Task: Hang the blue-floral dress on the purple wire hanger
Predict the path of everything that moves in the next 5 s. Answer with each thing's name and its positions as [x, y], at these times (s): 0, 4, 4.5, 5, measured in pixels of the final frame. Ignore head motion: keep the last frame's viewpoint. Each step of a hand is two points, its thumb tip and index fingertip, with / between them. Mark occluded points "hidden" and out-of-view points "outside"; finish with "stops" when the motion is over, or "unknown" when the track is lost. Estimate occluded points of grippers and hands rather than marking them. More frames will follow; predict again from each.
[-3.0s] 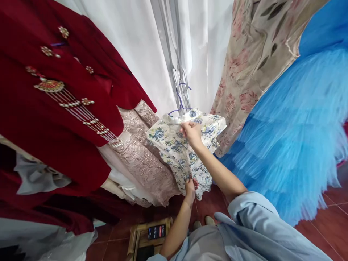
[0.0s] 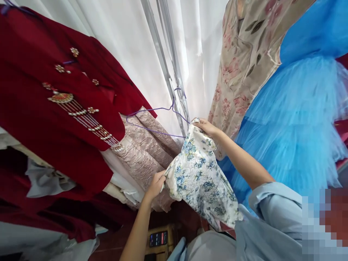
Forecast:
white dress with blue floral print: [200, 175] [184, 155] [185, 156] [186, 151]
right hand: [194, 123]/[194, 125] [188, 185]/[190, 189] [193, 184]/[197, 190] [191, 183]/[194, 190]

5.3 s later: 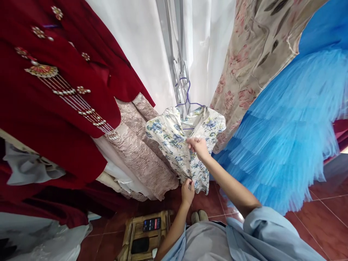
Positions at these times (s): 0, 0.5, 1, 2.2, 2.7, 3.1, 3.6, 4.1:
white dress with blue floral print: [186, 145] [188, 143] [189, 144] [191, 143] [184, 144] [193, 145] [194, 176] [211, 178]
left hand: [192, 182]/[193, 186] [193, 180]/[194, 181] [172, 113]/[172, 115] [176, 99]/[179, 101] [146, 127]/[151, 128] [147, 140]/[151, 138] [190, 151]/[190, 153] [192, 178]/[188, 181]
right hand: [186, 140]/[188, 147] [185, 103]/[185, 111] [202, 106]/[202, 103] [186, 127]/[187, 131] [185, 147]/[187, 151] [185, 155]/[184, 145] [188, 159]/[195, 163] [227, 134]/[220, 137]

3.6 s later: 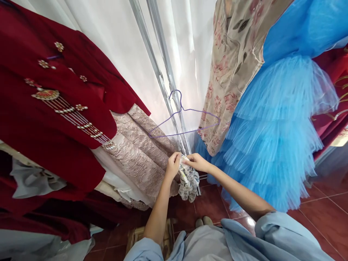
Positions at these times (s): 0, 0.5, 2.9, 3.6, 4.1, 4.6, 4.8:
white dress with blue floral print: [188, 179] [202, 179] [198, 137] hidden hidden [180, 154] [181, 152]
purple wire hanger: [183, 120] [183, 120] [196, 100] hidden hidden [169, 115] [169, 115]
left hand: [182, 155]/[183, 156] [186, 181]/[183, 184] [169, 119]/[171, 119] unknown
right hand: [181, 163]/[189, 166] [212, 136]/[207, 140] [246, 101]/[234, 98] [177, 219]/[166, 207] [205, 180]/[203, 180] [199, 142]/[203, 142] [202, 128]/[204, 128]

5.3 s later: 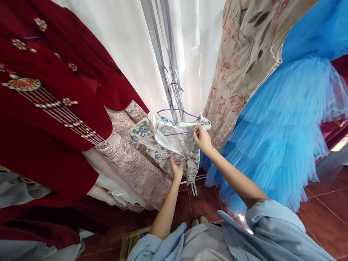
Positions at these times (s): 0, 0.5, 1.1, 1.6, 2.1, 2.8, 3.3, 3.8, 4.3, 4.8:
white dress with blue floral print: [174, 145] [173, 145] [182, 148] [176, 143] [180, 144] [187, 148] [187, 143] [185, 142] [186, 149] [183, 148]
left hand: [182, 159]/[177, 157] [177, 150]/[170, 151] [154, 124]/[152, 121] [173, 160]/[170, 157] [186, 167]/[186, 171] [183, 177]/[182, 176] [191, 190]/[192, 191] [184, 181]/[183, 173] [188, 184]/[189, 185] [188, 180]/[189, 182]
right hand: [195, 135]/[194, 133] [196, 120]/[199, 121] [187, 140]/[188, 139] [186, 167]/[184, 164] [203, 199]/[201, 199] [187, 171]/[189, 172] [184, 158]/[185, 161] [184, 178]/[189, 180] [187, 179]/[188, 184] [178, 135]/[177, 138]

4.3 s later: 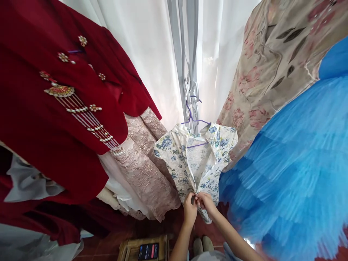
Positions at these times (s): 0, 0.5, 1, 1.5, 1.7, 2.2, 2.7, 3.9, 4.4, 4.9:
white dress with blue floral print: [196, 159] [194, 160] [200, 161] [200, 160] [200, 163] [192, 154] [200, 169] [223, 188] [191, 178] [183, 166]
left hand: [196, 199]/[198, 200] [197, 194]/[197, 197] [188, 171]/[184, 161] [190, 133]/[191, 135] [192, 133]/[191, 134] [162, 118]/[163, 122] [179, 156]/[180, 162] [199, 198]/[199, 194] unknown
right hand: [196, 194]/[196, 200] [193, 147]/[191, 150] [193, 132]/[190, 136] [195, 136]/[193, 141] [195, 134]/[194, 140] [198, 175]/[199, 182] [184, 186]/[185, 176] [237, 156]/[237, 155] [210, 131]/[211, 131] [217, 129]/[215, 131]

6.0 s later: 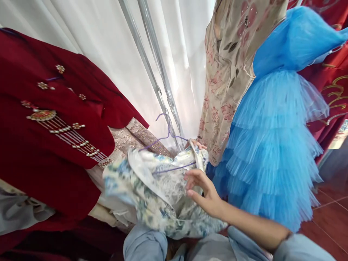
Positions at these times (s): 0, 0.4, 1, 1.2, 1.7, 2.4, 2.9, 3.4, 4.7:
white dress with blue floral print: hidden hidden [180, 164] [180, 163] [181, 163] [182, 161] [181, 162] [182, 160] [188, 181]
right hand: [188, 196]/[185, 178] [197, 206]/[196, 209] [191, 180]/[193, 182] [185, 185]/[188, 188] [190, 192]/[192, 193] [190, 198]/[194, 207] [179, 147]/[179, 153] [176, 132]/[178, 137] [173, 181]/[174, 175]

